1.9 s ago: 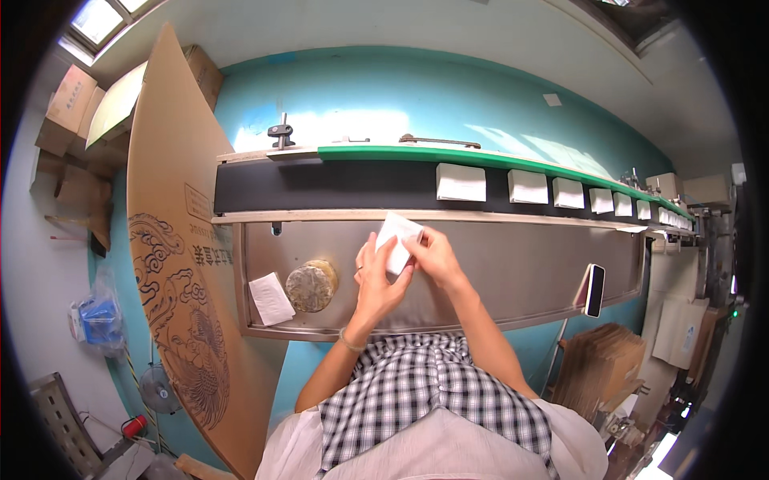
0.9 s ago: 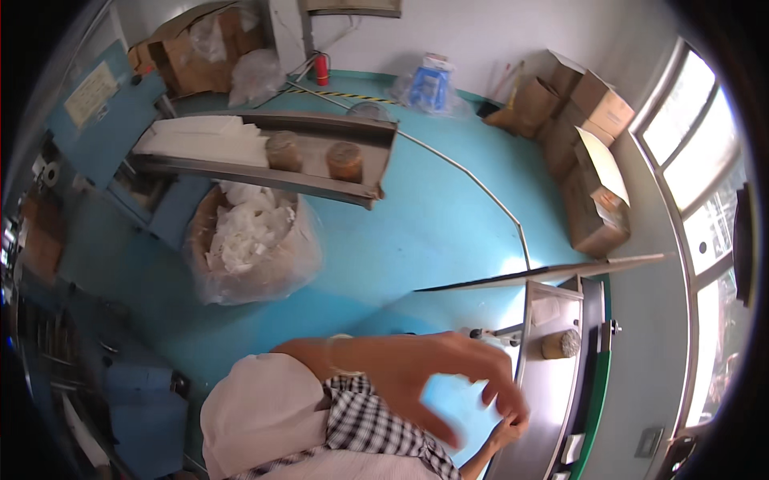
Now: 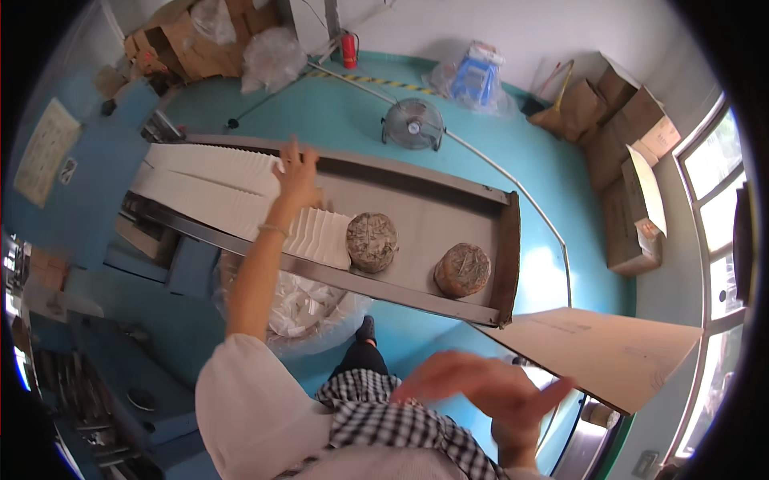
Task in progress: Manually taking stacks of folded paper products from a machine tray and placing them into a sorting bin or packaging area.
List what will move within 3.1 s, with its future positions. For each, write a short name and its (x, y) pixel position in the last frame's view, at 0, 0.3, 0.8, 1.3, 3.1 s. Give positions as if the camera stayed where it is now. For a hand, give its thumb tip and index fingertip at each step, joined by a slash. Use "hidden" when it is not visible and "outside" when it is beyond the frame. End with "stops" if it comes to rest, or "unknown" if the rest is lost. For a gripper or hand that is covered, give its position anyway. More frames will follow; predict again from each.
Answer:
brown cylindrical weight: (463, 270) (463, 270) (450, 254) (288, 179) (288, 179)
grey cylindrical weight: (371, 241) (371, 241) (371, 241) (374, 244) (422, 202)
left hand: (326, 194)/(324, 166) (302, 191)/(308, 175) (279, 193)/(290, 179) (327, 240)/(318, 202) (223, 211)/(205, 209)
right hand: (558, 375)/(438, 390) (641, 307)/(316, 428) (443, 276)/(468, 219) (375, 262)/(385, 211) (361, 274)/(376, 226)

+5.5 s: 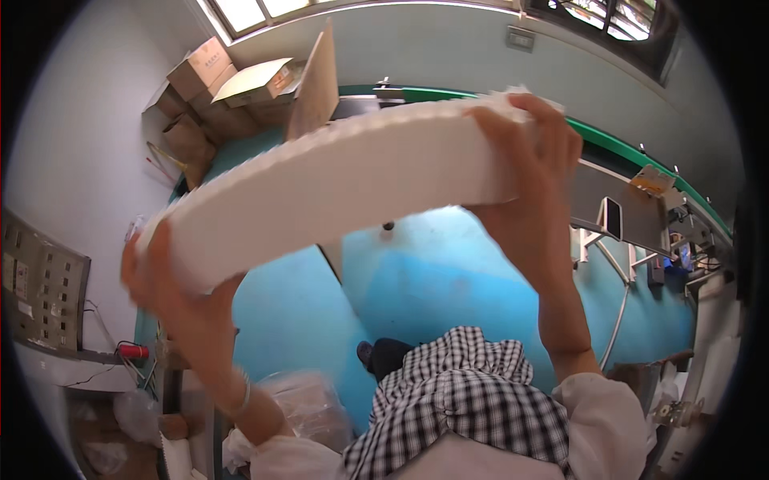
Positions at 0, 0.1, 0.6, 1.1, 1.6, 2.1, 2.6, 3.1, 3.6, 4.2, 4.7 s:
long row of folded white napkins: (342, 174) (437, 139) (512, 186) (519, 176) (496, 173) (506, 159) (503, 158) (495, 157) (493, 157) (490, 158) (486, 154)
small white napkin stack: hidden hidden hidden hidden hidden (603, 94) (615, 68) stops
small white napkin stack: hidden hidden hidden hidden hidden hidden hidden (581, 78) (599, 72) stops
small white napkin stack: hidden hidden hidden hidden hidden hidden hidden hidden hidden (571, 96) (593, 82)
left hand: (233, 271)/(159, 233) (340, 190)/(289, 136) (482, 195)/(469, 164) (477, 163)/(451, 144) (536, 170)/(534, 145) (566, 181)/(560, 166) (558, 179)/(555, 162) (551, 180)/(553, 157) (551, 178)/(550, 162) (545, 178)/(546, 160) (543, 175)/(544, 155)
right hand: (453, 191)/(459, 121) (522, 173)/(545, 119) (552, 222)/(564, 200) (576, 205)/(585, 208) (569, 179)/(565, 188) (576, 179)/(573, 183) (565, 173)/(559, 179) (554, 171)/(554, 178) (566, 165)/(561, 172) (555, 175)/(550, 181) (546, 169)/(545, 174)

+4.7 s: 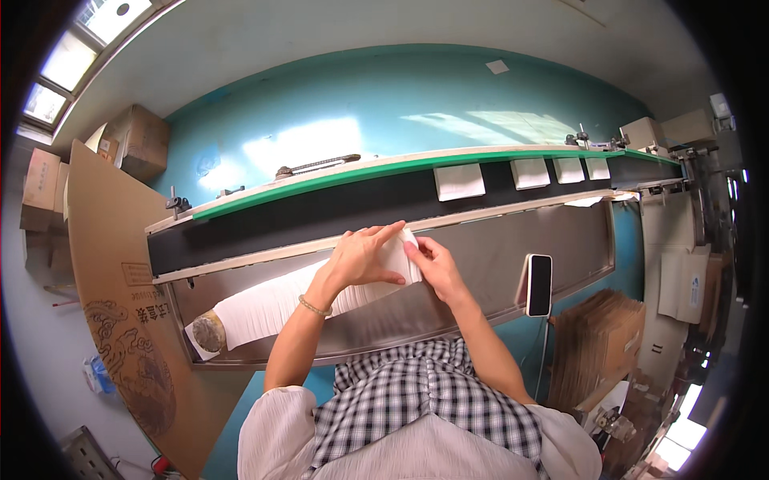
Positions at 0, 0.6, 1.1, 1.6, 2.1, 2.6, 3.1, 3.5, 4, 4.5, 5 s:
long row of folded white napkins: (306, 294) (301, 294) (298, 296) (301, 295) (311, 291) (305, 296) (300, 294) (294, 299) (294, 295) (290, 297) (281, 299)
small white napkin stack: (408, 254) (454, 182) (454, 182) (454, 182) (546, 172) (572, 166) (572, 166) hidden hidden hidden hidden
small white napkin stack: hidden (394, 260) (547, 164) (547, 164) (547, 164) (547, 164) (547, 164) (547, 164) hidden hidden hidden
small white napkin stack: hidden hidden (378, 266) (515, 166) (515, 166) (515, 166) (515, 166) (515, 166) (515, 166) (515, 166) hidden
small white napkin stack: hidden hidden hidden hidden hidden hidden (350, 260) (399, 194) (414, 183) stops
small white napkin stack: hidden hidden hidden hidden hidden hidden hidden hidden (352, 261) (443, 195) (443, 195)
small white napkin stack: hidden hidden hidden hidden hidden hidden hidden hidden hidden (322, 269) (423, 201)
left hand: (401, 279)/(398, 229) (392, 280)/(388, 232) (390, 282)/(382, 239) (386, 284)/(377, 241) (378, 287)/(371, 247) (378, 285)/(367, 245) (377, 291)/(371, 238) (377, 290)/(372, 248) (367, 292)/(365, 247) (362, 296)/(360, 240) (359, 293)/(354, 248)
right hand: (407, 247)/(407, 241) (400, 250)/(400, 245) (397, 245)/(401, 238) (426, 207)/(423, 214) (533, 181)/(544, 171) (517, 187)/(524, 176) (392, 256)/(390, 252) (424, 217)/(424, 215) (390, 261)/(394, 256) (376, 259)/(377, 255) (363, 263)/(366, 257)

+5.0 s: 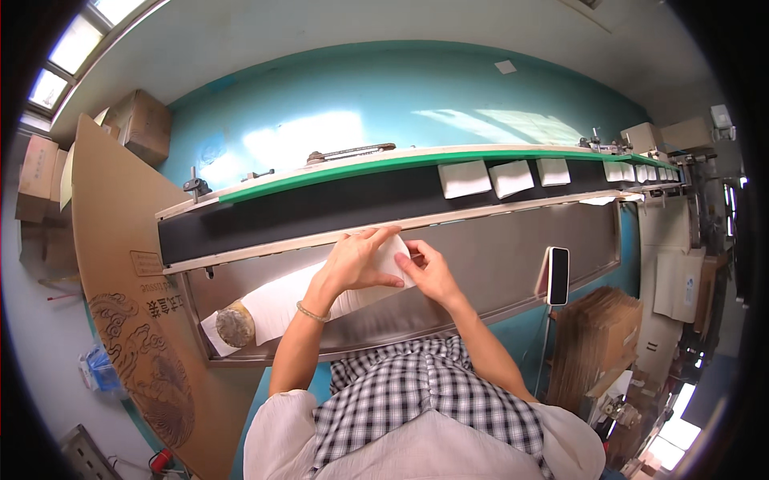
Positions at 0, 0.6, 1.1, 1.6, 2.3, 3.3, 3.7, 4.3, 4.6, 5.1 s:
long row of folded white napkins: (318, 288) (315, 289) (315, 291) (311, 291) (308, 287) (304, 291) stops
small white napkin stack: (400, 258) (504, 192) (504, 192) (504, 192) (504, 192) hidden hidden hidden hidden hidden
small white napkin stack: hidden (392, 258) (435, 186) (435, 186) (435, 186) (435, 186) hidden hidden hidden hidden
small white napkin stack: hidden hidden hidden (404, 222) (537, 194) (537, 194) (537, 194) (537, 194) hidden hidden
small white napkin stack: hidden hidden hidden hidden (328, 297) (444, 217) stops
small white napkin stack: hidden hidden hidden hidden hidden (350, 258) (426, 198) stops
left hand: (402, 281)/(396, 235) (393, 283)/(385, 237) (384, 285)/(375, 239) (378, 285)/(368, 241) (371, 287)/(360, 234) (358, 287)/(346, 242) (355, 289)/(344, 239) (353, 289)/(346, 235) (354, 289)/(344, 238) (350, 287)/(341, 244)
right hand: (403, 251)/(403, 245) (392, 254)/(393, 246) (417, 226)/(414, 223) (417, 223)/(415, 220) (373, 251)/(372, 250) (385, 240)/(385, 236) (382, 237)/(400, 225) (360, 255)/(360, 249) (365, 258)/(362, 259) (366, 259)/(364, 256)

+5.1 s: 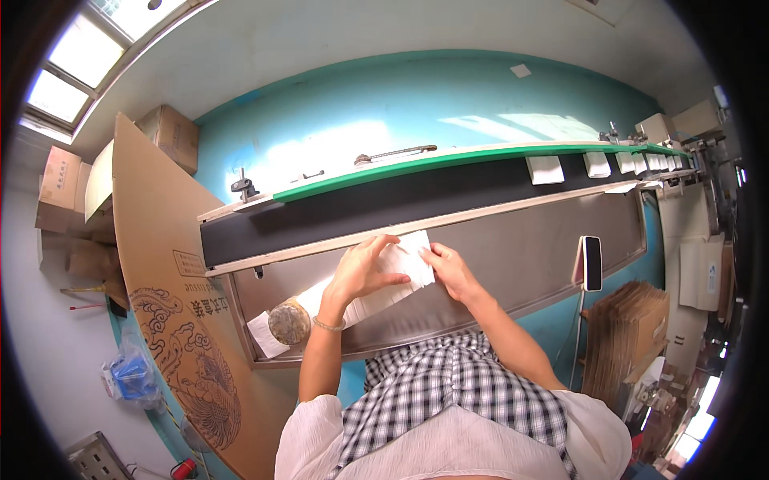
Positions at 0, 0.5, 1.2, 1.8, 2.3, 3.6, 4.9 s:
long row of folded white napkins: (358, 282) (359, 288) (355, 286) (353, 286) (351, 288) (349, 293) (343, 300)
small white napkin stack: (418, 257) (548, 184) (548, 184) (548, 184) (548, 184) hidden hidden
small white napkin stack: hidden (405, 262) (410, 262) (467, 179) (467, 179) (467, 179) hidden
small white napkin stack: hidden hidden hidden (400, 264) (431, 185) (431, 185) hidden
small white napkin stack: hidden hidden hidden hidden (387, 266) (472, 178) (472, 178)
small white napkin stack: hidden hidden hidden hidden hidden (417, 199) (513, 175)
left hand: (407, 279)/(395, 238) (403, 290)/(390, 233) (403, 285)/(391, 241) (395, 290)/(383, 243) (390, 291)/(378, 248) (379, 296)/(367, 254) (364, 300)/(352, 262)
right hand: (417, 254)/(414, 252) (401, 255)/(404, 249) (410, 259)/(407, 254) (398, 256)/(397, 252) (386, 266)/(389, 256) (412, 223)/(408, 225) (399, 231)/(396, 231)

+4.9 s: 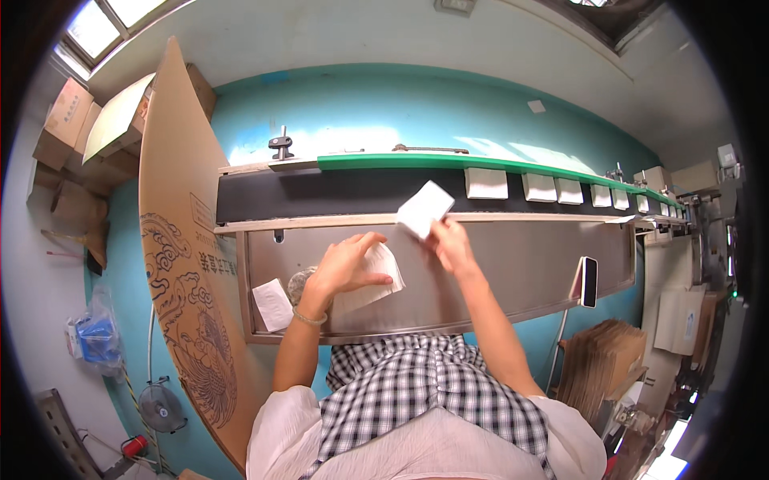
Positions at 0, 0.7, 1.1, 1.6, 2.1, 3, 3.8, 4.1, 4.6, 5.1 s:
long row of folded white napkins: (367, 278) (363, 278) (362, 279) (355, 277) (369, 282) (380, 255) (376, 256) (367, 303) (383, 253) (428, 185)
small white napkin stack: (424, 209) (495, 187) (495, 187) (495, 187) (495, 187) hidden hidden hidden hidden hidden
small white napkin stack: hidden (422, 194) (458, 182) (458, 182) (458, 182) hidden hidden hidden hidden hidden
small white napkin stack: hidden hidden (385, 268) (438, 183) (438, 183) (438, 183) hidden hidden hidden hidden
small white napkin stack: hidden hidden hidden hidden hidden (436, 208) (498, 190) (498, 190) (498, 190) hidden
small white napkin stack: hidden hidden hidden hidden hidden hidden hidden hidden (422, 232) (488, 185)
left hand: (389, 281)/(381, 241) (377, 284)/(372, 245) (371, 287)/(367, 245) (364, 328)/(346, 309) (386, 304)/(348, 270) (397, 270)/(361, 243) (390, 269)/(365, 244) (392, 261)/(375, 240) (404, 264)/(379, 236) (394, 280)/(381, 257)
right hand: (428, 221)/(423, 222) (419, 220)/(416, 220) (385, 263)/(383, 265) (366, 263)/(368, 256) (392, 281)/(390, 266) (433, 225)/(431, 222) (470, 208)/(477, 208) (444, 229)/(448, 222) (426, 232)/(422, 232) (420, 239)/(416, 241)

